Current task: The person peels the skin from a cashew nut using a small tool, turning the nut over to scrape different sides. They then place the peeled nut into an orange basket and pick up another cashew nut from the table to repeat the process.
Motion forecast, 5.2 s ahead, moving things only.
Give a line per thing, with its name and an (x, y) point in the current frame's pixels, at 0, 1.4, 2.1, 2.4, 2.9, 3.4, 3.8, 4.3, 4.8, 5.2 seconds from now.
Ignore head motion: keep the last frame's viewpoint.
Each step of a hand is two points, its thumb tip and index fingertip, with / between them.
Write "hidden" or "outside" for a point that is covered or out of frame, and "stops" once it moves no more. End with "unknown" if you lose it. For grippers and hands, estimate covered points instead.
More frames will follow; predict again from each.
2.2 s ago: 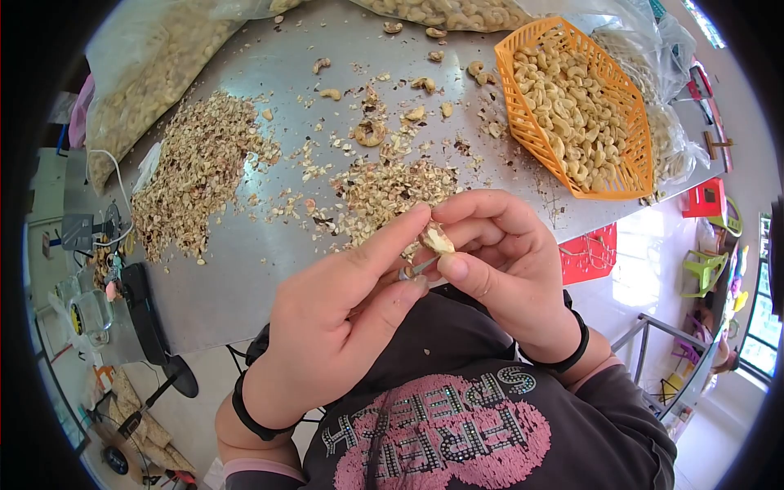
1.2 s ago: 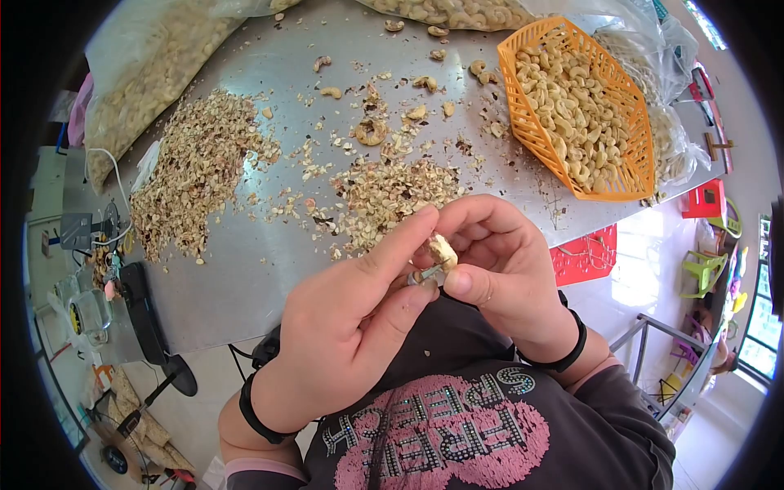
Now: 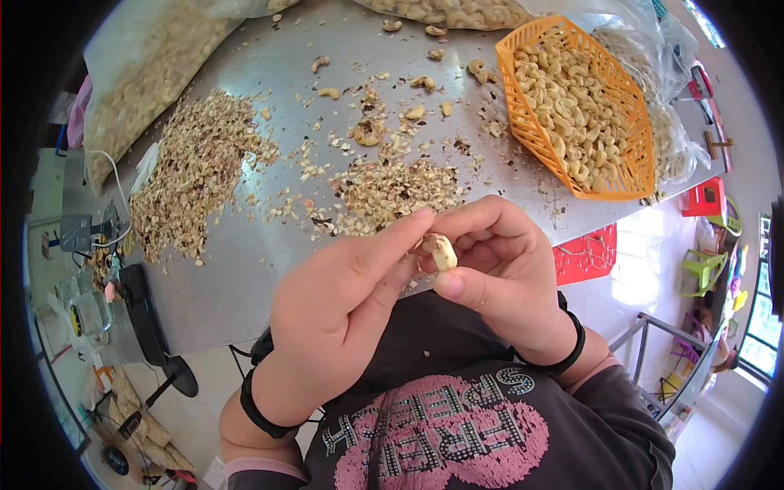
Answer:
small metal peeling knife: (414, 255) (410, 263) (413, 267) (415, 269) (410, 269) (406, 268) (413, 275) (408, 265) (399, 266) (393, 266)
left hand: (400, 272)/(422, 214) (403, 283)/(420, 224) (399, 270)/(425, 221) (406, 281)/(428, 227) (400, 281)/(427, 231) (397, 284)/(411, 230) (400, 290)/(424, 235) (393, 287)/(413, 236) (397, 279)/(423, 231) (393, 284)/(404, 225)
right hand: (444, 288)/(443, 231) (440, 290)/(447, 227) (436, 293)/(447, 236) (437, 295)/(448, 229) (436, 298)/(445, 236) (439, 291)/(448, 231) (440, 294)/(449, 239) (446, 290)/(450, 242) (442, 281)/(447, 247) (439, 280)/(446, 249)

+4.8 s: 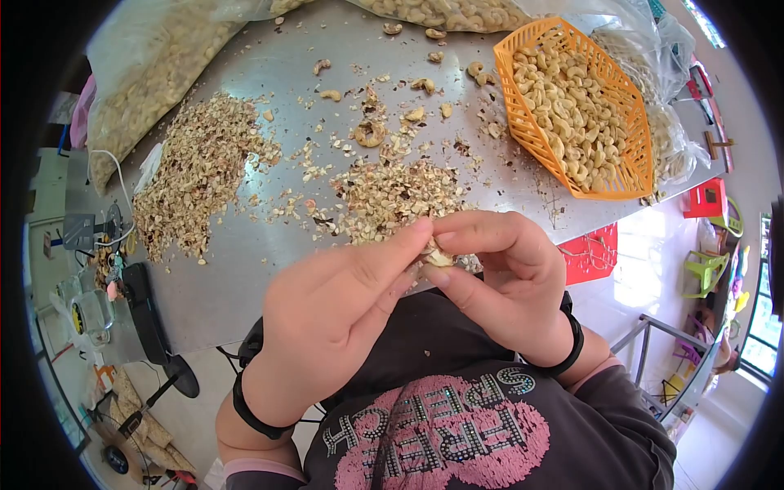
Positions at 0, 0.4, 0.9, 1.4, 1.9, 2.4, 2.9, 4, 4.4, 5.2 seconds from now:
pale cashew nut: (436, 256) (428, 254) (431, 258) (422, 250) (438, 248) (453, 243) (449, 240) (455, 244) (452, 247) (446, 253)
left hand: (395, 275)/(421, 228) (391, 280)/(402, 222) (391, 274)/(415, 224) (394, 279)/(408, 227) (392, 276)/(413, 228) (420, 395)/(474, 322) outside/(486, 474) outside (438, 373)/(476, 328) (399, 277)/(424, 252)
right hand: (440, 278)/(445, 244) (437, 277)/(443, 246) (438, 275)/(442, 251) (437, 271)/(442, 244) (457, 257)/(445, 229) (457, 261)/(465, 229) (455, 256)/(459, 226) (462, 260)/(464, 229) (463, 254)/(466, 226) (450, 264)/(458, 234)

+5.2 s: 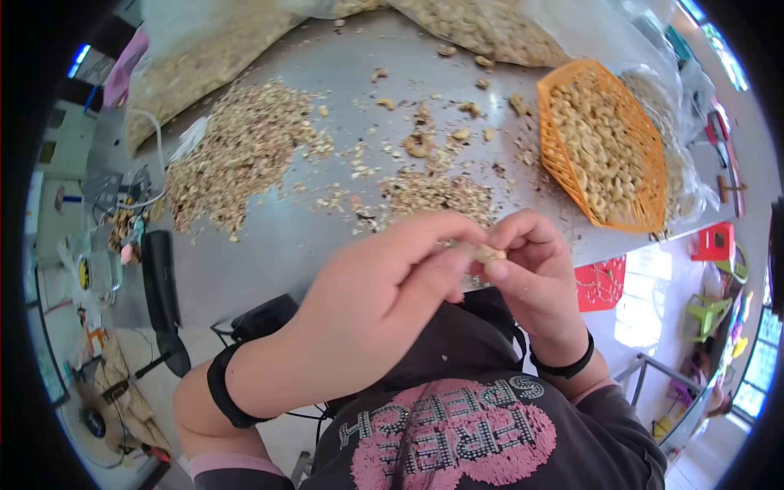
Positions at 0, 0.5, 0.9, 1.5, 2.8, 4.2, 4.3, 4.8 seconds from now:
pale cashew nut: (490, 254) (489, 266) (487, 275) (490, 268) (473, 266) (483, 267) (479, 266) (485, 254)
small metal peeling knife: hidden (467, 281) (465, 288) hidden (435, 253) (435, 261) (438, 267) (453, 259)
left hand: (460, 263)/(477, 248) (452, 282)/(466, 243) (452, 302)/(467, 256) (451, 291)/(474, 255) (445, 264)/(455, 242) (444, 272)/(454, 258) (453, 279)/(456, 258) (444, 275)/(455, 228)
right hand: (493, 263)/(502, 239) (498, 282)/(501, 248) (492, 289)/(503, 260) (486, 282)/(505, 258) (477, 281)/(494, 252) (493, 277)/(497, 247) (488, 283)/(495, 248) (488, 276)/(504, 247)

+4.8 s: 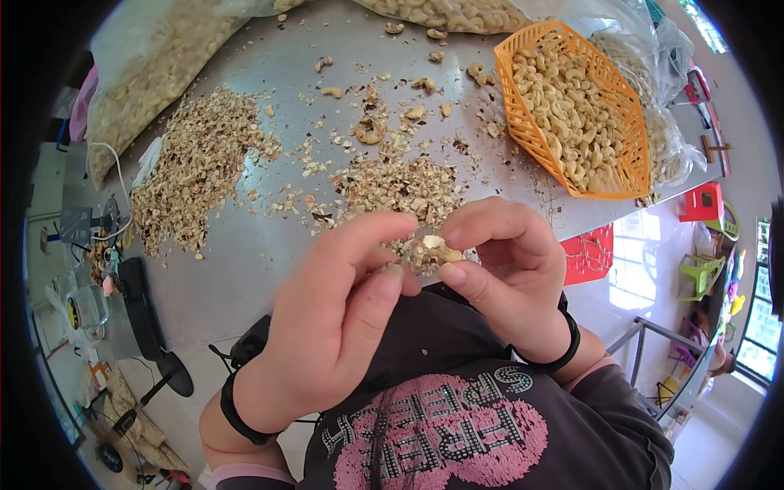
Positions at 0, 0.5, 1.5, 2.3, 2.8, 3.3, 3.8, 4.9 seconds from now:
pale cashew nut: (439, 249) (434, 248) (435, 251) (437, 254) (431, 252) (431, 251) (435, 253) (443, 274)
small metal peeling knife: (399, 260) (405, 265) hidden (403, 263) (405, 262) (401, 265) (402, 259) (409, 283)
left hand: (391, 280)/(398, 224) (406, 283)/(411, 225) (392, 267)/(410, 223) (393, 279)/(405, 230) (385, 274)/(406, 232) (389, 287)/(401, 231) (381, 276)/(402, 234) (404, 296)/(417, 222)
right hand: (445, 274)/(460, 239) (443, 279)/(455, 241) (435, 284)/(454, 242) (446, 288)/(459, 247) (442, 290)/(451, 239) (440, 288)/(454, 235) (454, 283)/(459, 240) (456, 255)/(437, 239)

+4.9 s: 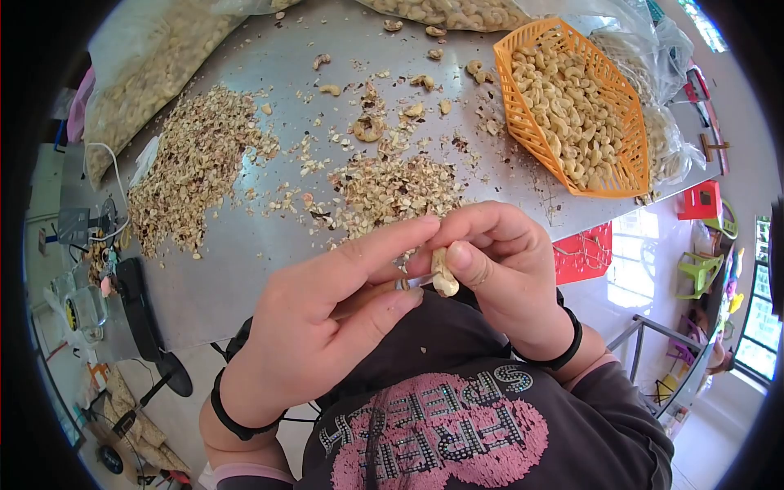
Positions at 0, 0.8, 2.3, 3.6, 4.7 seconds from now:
small metal peeling knife: (409, 283) (405, 279) (429, 297) (409, 268) (405, 264)
left hand: (404, 296)/(418, 221) (401, 291)/(415, 214) (422, 313)/(446, 248) (400, 286)/(421, 229) (400, 282)/(419, 224)
right hand: (457, 254)/(437, 238) (430, 302)/(423, 232) (458, 302)/(447, 241) (454, 275)/(435, 269) (451, 268)/(430, 268)

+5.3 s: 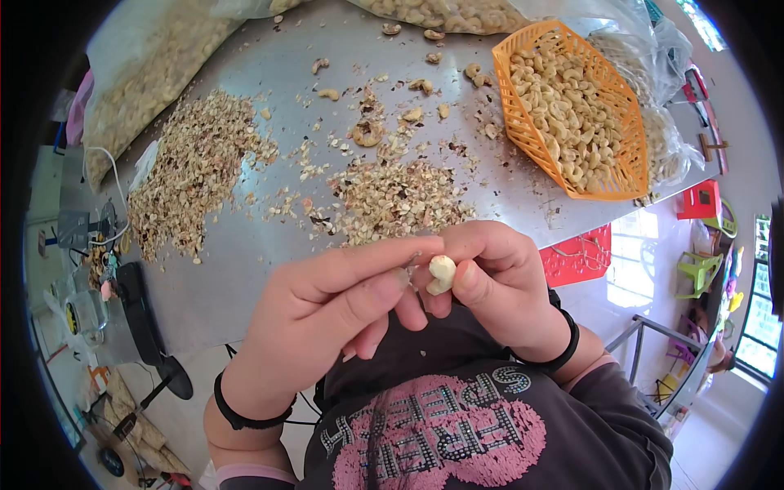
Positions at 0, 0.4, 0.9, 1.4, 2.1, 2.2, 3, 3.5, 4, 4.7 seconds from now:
pale cashew nut: (441, 273) (586, 157) (630, 145) hidden hidden hidden hidden hidden hidden hidden
small metal peeling knife: (409, 269) (368, 244) (346, 227) (329, 211) (347, 136) (349, 128) (382, 176) (397, 209) (448, 275) (442, 242)
cashew nut with brown skin: (363, 137) (363, 137) (363, 137) (363, 137) (363, 137) (367, 142) (424, 212) (451, 243) (470, 248) (460, 241)
left hand: (391, 284)/(424, 246) (363, 251)/(389, 219) (340, 235)/(365, 202) (322, 213)/(346, 183) (360, 141)/(348, 113) (364, 137)/(357, 106) (414, 196)/(418, 179) (437, 230)/(434, 176) (435, 294)/(458, 197) (426, 269)/(457, 201)
right hand: (459, 272)/(436, 274) (611, 157)/(573, 166) (654, 157)/(625, 166) (633, 157)/(620, 165) (567, 182)/(557, 188) (556, 186)/(548, 193) (449, 250)/(437, 198) (469, 282)/(458, 198) (485, 291)/(473, 210) (474, 276)/(456, 212)

